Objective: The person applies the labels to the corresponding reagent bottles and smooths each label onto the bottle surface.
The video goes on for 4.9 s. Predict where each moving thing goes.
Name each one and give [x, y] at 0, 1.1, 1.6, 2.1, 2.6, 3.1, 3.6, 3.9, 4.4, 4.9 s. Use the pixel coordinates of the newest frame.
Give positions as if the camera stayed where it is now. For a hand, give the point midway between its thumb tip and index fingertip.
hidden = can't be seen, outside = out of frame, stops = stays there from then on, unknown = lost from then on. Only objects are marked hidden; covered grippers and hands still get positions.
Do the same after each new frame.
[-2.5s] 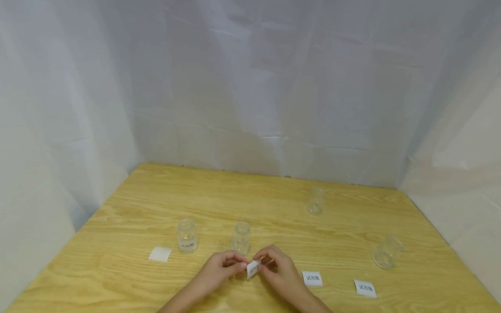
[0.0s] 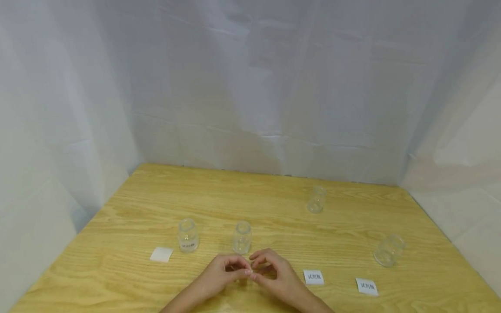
blank label backing paper: hidden [242, 264] [228, 261] [224, 271] [223, 275] [226, 278] stops
left hand: [245, 268] [231, 256] [215, 252] [212, 261] [212, 261] [226, 255] [248, 262] [250, 264] [249, 262] [245, 257]
right hand: [245, 267] [252, 258] [255, 254] [255, 254] [256, 254] [256, 254] [254, 258] [252, 260] [254, 256] [255, 254]

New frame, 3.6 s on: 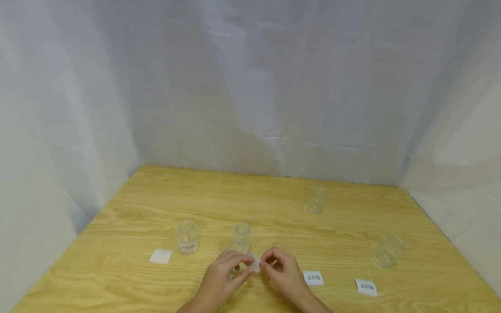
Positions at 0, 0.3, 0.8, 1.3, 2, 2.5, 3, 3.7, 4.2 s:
white printed label: [255, 263] [254, 264] [256, 262] [255, 261] [249, 260] [243, 254] [243, 249] stops
left hand: [248, 263] [249, 265] [248, 263] [244, 258] [236, 254] [230, 250] [229, 247] stops
right hand: [253, 259] [251, 261] [253, 257] [254, 255] [252, 256] [245, 251] [244, 247] stops

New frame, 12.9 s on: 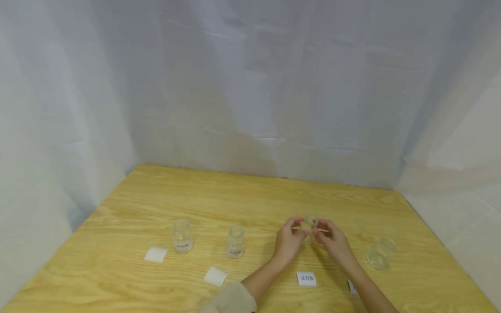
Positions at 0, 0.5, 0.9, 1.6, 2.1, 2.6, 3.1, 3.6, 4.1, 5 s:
clear glass reagent bottle: [307, 230] [306, 236] [303, 241] [301, 246] stops
left hand: [298, 222] [296, 228] [294, 233] [291, 238] [290, 241] [283, 252] [290, 272] [292, 275] stops
right hand: [305, 223] [303, 230] [301, 235] [298, 240] [297, 243] [306, 250] [300, 272] stops

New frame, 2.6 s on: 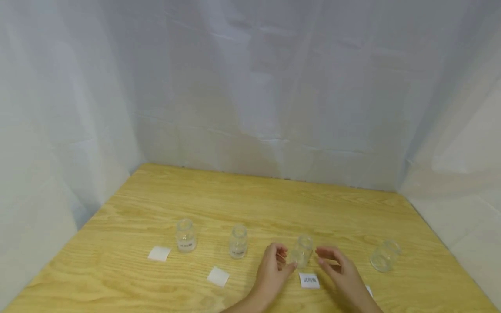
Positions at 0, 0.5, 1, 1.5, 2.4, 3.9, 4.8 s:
white printed label: [309, 281] [309, 281] [308, 281] [308, 284] [308, 283] [300, 282] [300, 275]
left hand: [286, 253] [293, 273] [294, 276] [295, 279] [294, 279] [292, 281] [286, 269]
right hand: [309, 252] [302, 273] [302, 275] [300, 278] [300, 276] [294, 281] [300, 273]

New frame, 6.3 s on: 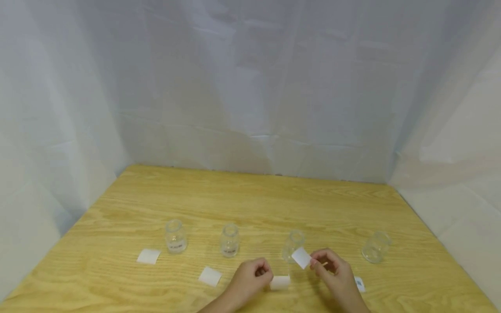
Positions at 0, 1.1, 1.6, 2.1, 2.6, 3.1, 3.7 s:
white printed label: [301, 257] [301, 259] [297, 266] [297, 268] [299, 272] [299, 268] [298, 264]
blank label backing paper: [279, 283] [277, 292] [281, 297] stops
left hand: [266, 272] [262, 273] [284, 270] [291, 272] [291, 270] [286, 264] [282, 260]
right hand: [302, 255] [302, 256] [297, 262] [294, 266] [294, 265] [296, 261] [296, 260]

